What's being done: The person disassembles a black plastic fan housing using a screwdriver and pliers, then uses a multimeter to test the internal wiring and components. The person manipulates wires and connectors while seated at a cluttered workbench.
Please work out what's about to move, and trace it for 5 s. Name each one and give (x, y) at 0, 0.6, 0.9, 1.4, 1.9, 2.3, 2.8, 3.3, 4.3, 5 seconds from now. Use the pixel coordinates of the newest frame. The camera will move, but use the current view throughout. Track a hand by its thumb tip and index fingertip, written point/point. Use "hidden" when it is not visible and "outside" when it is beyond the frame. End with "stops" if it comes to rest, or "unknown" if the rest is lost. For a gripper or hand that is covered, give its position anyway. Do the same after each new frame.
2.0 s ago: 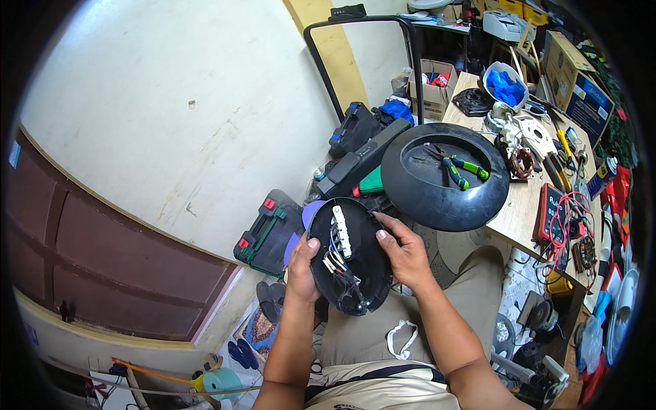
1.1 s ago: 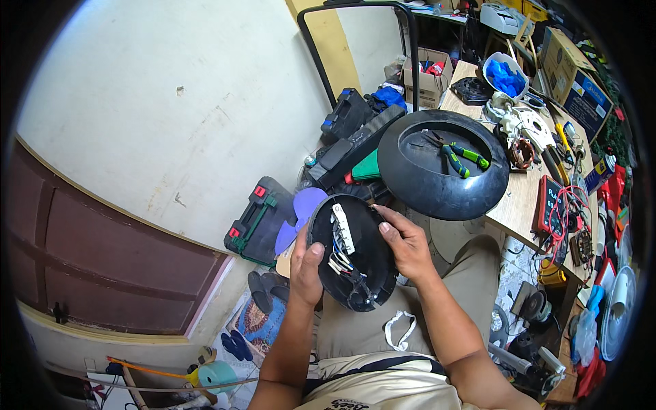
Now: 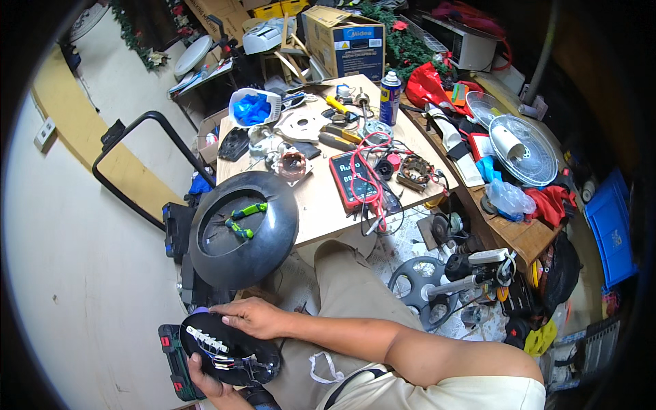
black fan switch housing: (230, 350) (220, 348) (220, 350) (221, 350) (224, 351) (222, 354) (225, 352) (225, 353) (227, 351) (218, 362)
gray multimeter probe with red tip and lead: (384, 147) (384, 147) (391, 139) (407, 109) (433, 249) (400, 276) (415, 279) (396, 313) (419, 307) (375, 289)
gray multimeter probe with black lead: hidden hidden hidden (407, 115) (432, 253) (402, 280) (419, 284) (403, 318) hidden hidden
left hand: (192, 354)/(197, 329) (183, 351)/(187, 328) (183, 355)/(186, 331) (184, 354)/(186, 333) (186, 357)/(188, 335) (187, 362)/(189, 337) (188, 361)/(190, 337) (189, 361)/(190, 338) (190, 358)/(194, 335) (182, 365)/(186, 344)
right hand: (224, 321)/(212, 308) (408, 137)/(406, 130) (398, 143)/(399, 138) (416, 116)/(406, 115) (449, 249)/(435, 243) (407, 275)/(397, 271) (434, 296)/(417, 278) (400, 324)/(394, 291) (411, 312)/(412, 314) (369, 297)/(373, 283)

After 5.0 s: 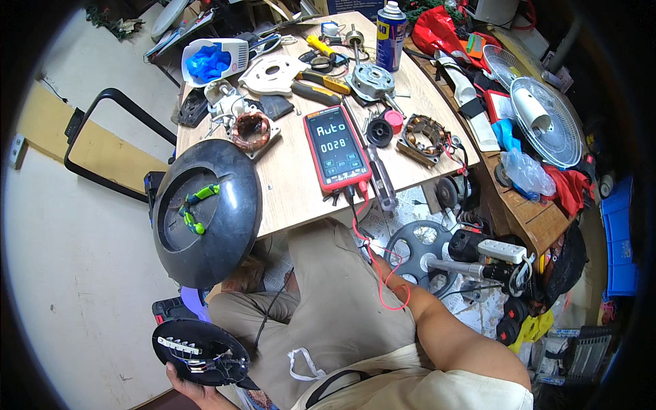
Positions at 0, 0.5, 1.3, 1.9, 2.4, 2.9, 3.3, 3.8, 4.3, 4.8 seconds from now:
black fan switch housing: (201, 353) (200, 356) (201, 355) (201, 353) (207, 344) (222, 348) (251, 353) (226, 365) stops
gray multimeter probe with red tip and lead: (371, 255) (380, 227) (416, 223) (431, 203) (411, 242) (293, 310) (243, 304) (271, 285) (439, 260) (493, 344)
gray multimeter probe with black lead: hidden hidden hidden hidden (419, 236) (309, 313) (253, 309) (284, 296) (341, 276) (335, 286)
left hand: (165, 363)/(168, 338) (164, 368)/(167, 345) (165, 365)/(168, 342) (166, 366)/(168, 341) (177, 359)/(164, 336) (211, 352)/(202, 336) (274, 322)/(250, 302) (327, 291)/(321, 284) (321, 265)/(315, 268) (317, 261)/(309, 270)
right hand: (364, 265)/(368, 248) (362, 219)/(377, 210) (409, 214)/(422, 214) (425, 195)/(430, 192) (408, 223)/(404, 231) (298, 283)/(266, 310) (212, 292)/(216, 282) (256, 311)/(251, 288) (434, 281)/(433, 270) (491, 354)/(493, 347)

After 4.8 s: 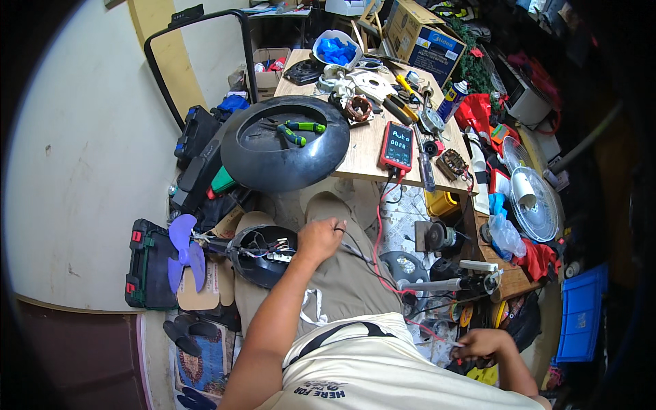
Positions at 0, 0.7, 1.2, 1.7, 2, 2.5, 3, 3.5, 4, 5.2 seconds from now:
black fan switch housing: (264, 255) (264, 255) (264, 255) (242, 258) (253, 265) (301, 232) (312, 235) (313, 218) stops
gray multimeter probe with red tip and lead: (459, 346) (383, 236) (342, 240) (303, 240) (292, 240) (346, 208) (382, 211) (353, 242) (344, 244) (339, 222)
gray multimeter probe with black lead: (351, 250) (347, 247) (337, 249) (300, 248) (289, 247) (341, 212) (374, 215) (340, 246) (280, 210) (298, 189)
left hand: (347, 223)/(333, 232) (340, 223)/(327, 231) (331, 228)/(324, 212) (291, 231)/(279, 214) (237, 248)/(226, 242) (259, 228)/(246, 221) (287, 252)/(285, 250) (326, 275)/(318, 257) (288, 238)/(295, 233) (291, 215)/(286, 204)
right hand: (457, 353)/(458, 351) (372, 244)/(363, 243) (331, 256)/(332, 258) (289, 257)/(291, 259) (280, 257)/(277, 254) (318, 219)/(318, 209) (370, 203)/(354, 212) (334, 244)/(320, 242) (325, 255)/(319, 248) (321, 225)/(316, 217)

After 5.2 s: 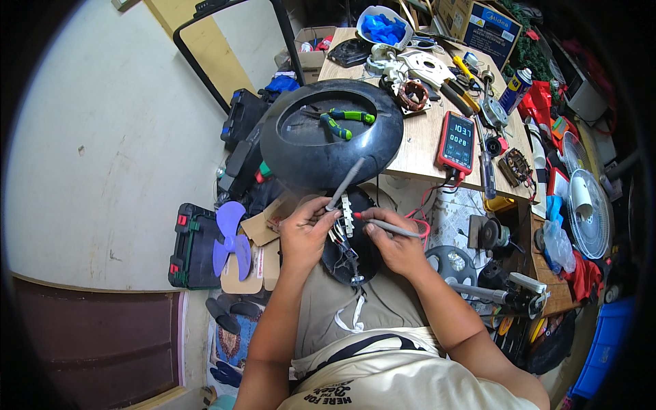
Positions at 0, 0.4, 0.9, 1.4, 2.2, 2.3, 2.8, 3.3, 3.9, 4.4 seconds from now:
black fan switch housing: (352, 238) (348, 235) (358, 253) (368, 269) (324, 248) (312, 251) (278, 283) (271, 284) (249, 298) (254, 291)
gray multimeter probe with red tip and lead: (387, 225) (397, 209) (412, 225) (438, 241) (425, 230) (431, 210) (415, 219) (362, 271) (304, 227) (351, 287)
gray multimeter probe with black lead: (344, 186) (395, 203) (411, 221) (428, 236) (416, 228) (430, 201) (410, 210) (340, 267) (291, 226) (291, 241)
left hand: (336, 214)/(331, 202) (334, 215)/(334, 198) (337, 230)/(341, 208) (352, 250)/(346, 217) (285, 230)/(279, 206) (278, 248)/(266, 222) (283, 290)/(263, 275) (280, 303)/(267, 266) (279, 274)/(269, 254) (271, 282)/(263, 262)
right hand: (368, 228)/(363, 218) (373, 204)/(371, 201) (409, 217)/(400, 219) (428, 236)/(417, 230) (424, 228)/(415, 221) (434, 198)/(418, 193) (426, 202)/(410, 201) (315, 290)/(323, 276) (266, 259)/(274, 253) (329, 300)/(316, 287)

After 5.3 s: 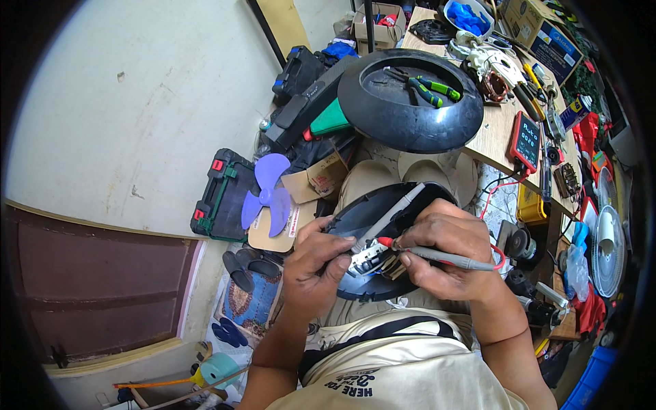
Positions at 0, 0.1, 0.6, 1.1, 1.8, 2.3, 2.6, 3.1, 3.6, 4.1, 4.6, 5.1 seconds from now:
black fan switch housing: (387, 241) (388, 239) (394, 225) (397, 224) (399, 223) (399, 222) (397, 219) (391, 226) (386, 233) (387, 230) (386, 229) (385, 234)
gray multimeter probe with red tip and lead: (438, 255) (438, 251) (429, 263) (417, 262) (427, 255) (434, 255) (448, 250) (388, 230) (386, 240) (383, 239) (382, 237) (378, 249)
gray multimeter probe with black lead: (387, 218) (389, 219) (401, 206) (401, 206) (402, 205) (401, 204) (400, 197) hidden hidden hidden hidden hidden
left hand: (352, 259)/(350, 242) (353, 255)/(353, 241) (355, 239)/(361, 226) (355, 237)/(359, 225) (361, 238)/(363, 224) (360, 237)/(362, 224) (358, 230)/(360, 213) (357, 240)/(339, 192) (336, 276)/(353, 246) (340, 266)/(355, 237) (339, 270)/(357, 229) (351, 253)/(349, 242)
right hand: (409, 256)/(406, 245) (407, 251)/(406, 241) (399, 266)/(396, 252) (395, 266)/(385, 252) (399, 259)/(396, 246) (403, 257)/(402, 246) (417, 255)/(415, 239) (388, 236)/(366, 227) (390, 246)/(365, 241) (386, 244)/(364, 238) (386, 242)/(364, 236) (377, 255)/(355, 243)

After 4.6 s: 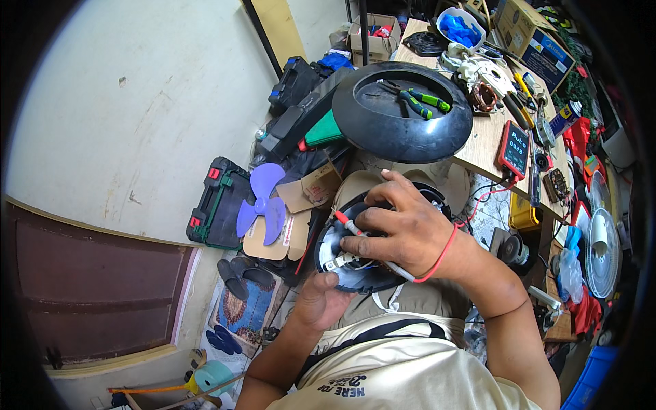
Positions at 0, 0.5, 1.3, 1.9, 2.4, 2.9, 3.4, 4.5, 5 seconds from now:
black fan switch housing: (377, 239) (376, 244) (384, 240) (385, 240) (386, 241) (386, 239) (385, 229) (390, 233) (388, 234)
gray multimeter probe with red tip and lead: (373, 246) (369, 258) (410, 280) (411, 278) (408, 276) (410, 275) (413, 289) (415, 275) (413, 253)
gray multimeter probe with black lead: hidden hidden (383, 228) (383, 227) (383, 228) (383, 225) (379, 211) (387, 218) (388, 217)
left hand: (332, 278)/(349, 240) (343, 262)/(341, 251) (346, 260)/(347, 257) (345, 260)/(347, 258) (349, 263)/(349, 260) (347, 259)/(346, 256) (343, 238)/(345, 238) (352, 249)/(352, 247) (354, 252)/(353, 249)
right hand: (377, 251)/(355, 246) (368, 264)/(347, 252) (390, 281)/(387, 272) (390, 279)/(388, 269) (389, 278)/(387, 270) (392, 276)/(390, 270) (399, 285)/(394, 280) (395, 275)/(392, 267) (389, 261)/(392, 252)

